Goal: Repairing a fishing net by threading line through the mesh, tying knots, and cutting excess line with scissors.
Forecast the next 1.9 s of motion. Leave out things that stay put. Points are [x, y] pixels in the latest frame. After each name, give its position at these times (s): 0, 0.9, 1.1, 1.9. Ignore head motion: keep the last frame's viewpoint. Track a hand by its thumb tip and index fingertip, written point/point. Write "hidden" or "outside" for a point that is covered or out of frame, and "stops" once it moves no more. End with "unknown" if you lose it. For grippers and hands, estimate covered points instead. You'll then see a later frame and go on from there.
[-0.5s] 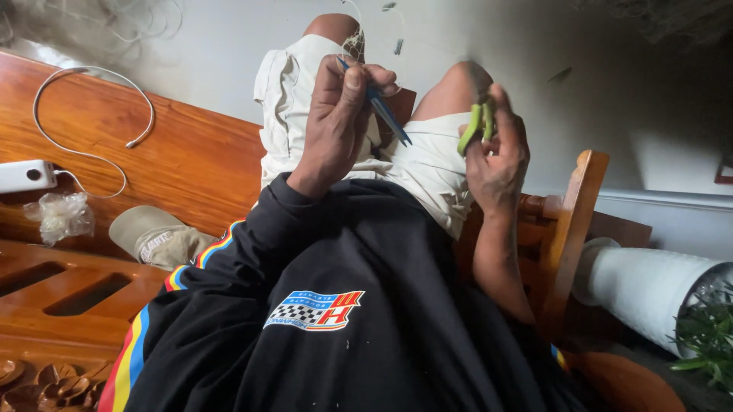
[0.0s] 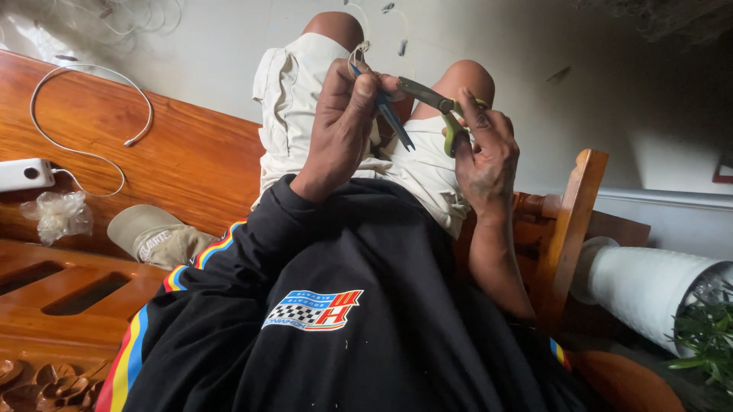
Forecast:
green-handled scissors: [444, 108] [463, 147] [459, 144] hidden
blue netting needle: [384, 106] [374, 82] [382, 83] [415, 72]
piece of fishing net and line: [360, 49] [350, 26] [359, 29] [401, 52]
left hand: [366, 79]/[372, 83] [347, 53]/[357, 60] [357, 53]/[366, 62] [418, 77]/[416, 78]
right hand: [454, 126]/[466, 93] [470, 169]/[475, 147] [467, 175]/[471, 150] [429, 96]/[446, 75]

